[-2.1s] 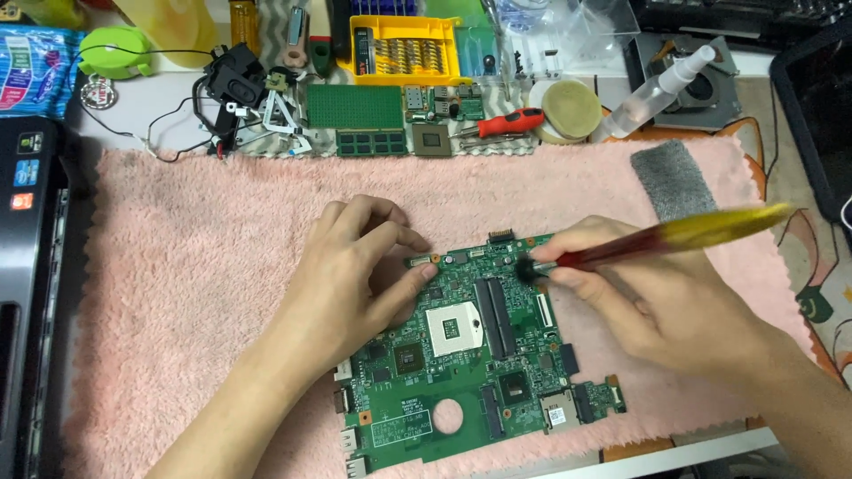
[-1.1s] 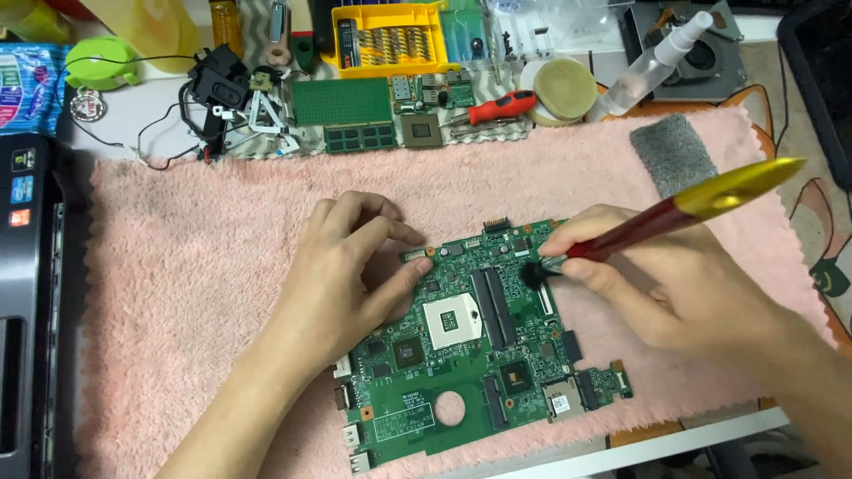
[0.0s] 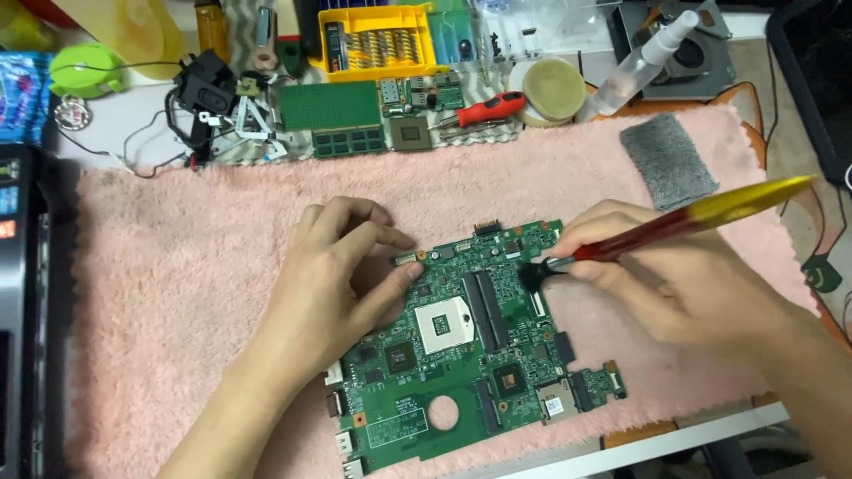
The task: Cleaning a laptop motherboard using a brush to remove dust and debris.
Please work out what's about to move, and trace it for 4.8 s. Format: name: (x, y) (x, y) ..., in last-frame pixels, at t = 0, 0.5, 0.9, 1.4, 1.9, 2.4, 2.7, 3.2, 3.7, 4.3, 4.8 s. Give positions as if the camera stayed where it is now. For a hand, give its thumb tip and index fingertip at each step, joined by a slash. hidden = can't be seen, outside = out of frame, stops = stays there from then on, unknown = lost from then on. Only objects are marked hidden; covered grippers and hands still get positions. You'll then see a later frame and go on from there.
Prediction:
paintbrush with red and yellow handle: (652, 232) (658, 220) (660, 240) (619, 243) (477, 253) (507, 234) (488, 260) (551, 229) (602, 201) (676, 257) (677, 291)
left hand: (415, 271)/(411, 247) (417, 272)/(411, 247) (417, 274)/(411, 246) (411, 269)/(409, 247) (389, 256)/(396, 255) (396, 265)/(399, 256) (398, 265)/(399, 257) (399, 265)/(402, 257) (396, 266)/(401, 258) (405, 272)/(409, 254) (405, 273)/(410, 254)
right hand: (578, 268)/(550, 257) (569, 266)/(544, 255) (571, 275)/(542, 262) (558, 282)/(531, 276) (458, 291)/(446, 280) (440, 294)/(417, 284) (439, 306)/(424, 295) (474, 290)/(452, 278) (507, 268)/(480, 248) (592, 292)/(573, 288) (577, 328)/(554, 315)

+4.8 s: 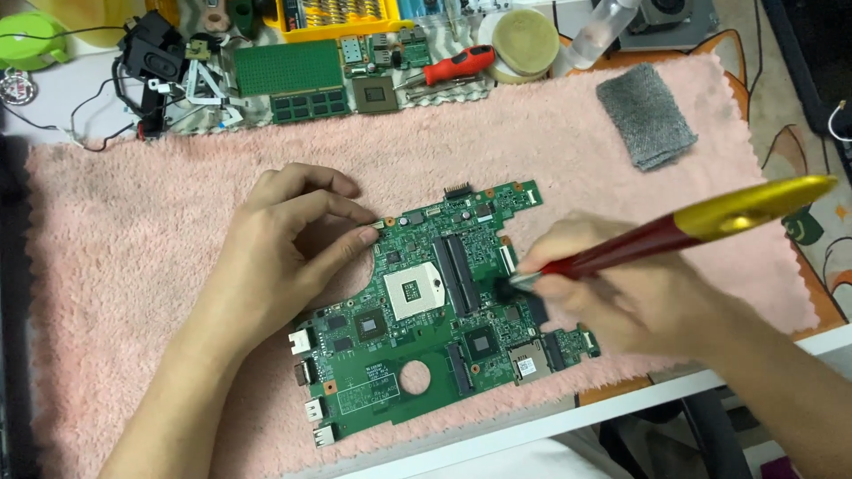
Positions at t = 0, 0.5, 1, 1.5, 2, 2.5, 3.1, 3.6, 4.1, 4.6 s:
paintbrush with red and yellow handle: (646, 241) (674, 243) (672, 230) (699, 211) (638, 182) (640, 185) (675, 179) (683, 157) (701, 154) (596, 191)
green laptop motherboard: (430, 315) (430, 315) (430, 315) (430, 315) (430, 315) (430, 315) (430, 315) (430, 316) (434, 291) (426, 262)
left hand: (372, 239)/(377, 219) (371, 237)/(376, 217) (372, 236)/(378, 218) (372, 235)/(378, 218) (507, 346)/(495, 272) (527, 347)/(494, 267) (463, 402)/(416, 294) (436, 429)/(383, 301) (432, 415)/(358, 306) (417, 369)/(358, 231)
right hand: (546, 285)/(524, 273) (568, 284)/(545, 263) (564, 265)/(549, 247) (633, 232)/(612, 238) (611, 212)/(610, 258) (614, 218)/(610, 261) (613, 218)/(624, 185) (617, 199)/(624, 171) (644, 190)/(641, 164) (521, 248)/(510, 224)

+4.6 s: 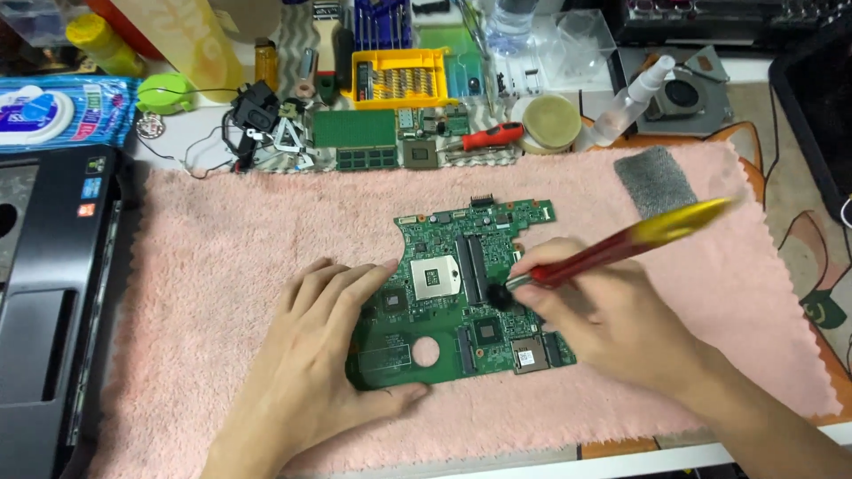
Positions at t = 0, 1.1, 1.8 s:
paintbrush with red and yellow handle: (599, 254) (647, 217) (618, 200)
right hand: (529, 296)/(522, 275) (546, 255)/(545, 252) (533, 232)/(521, 226)

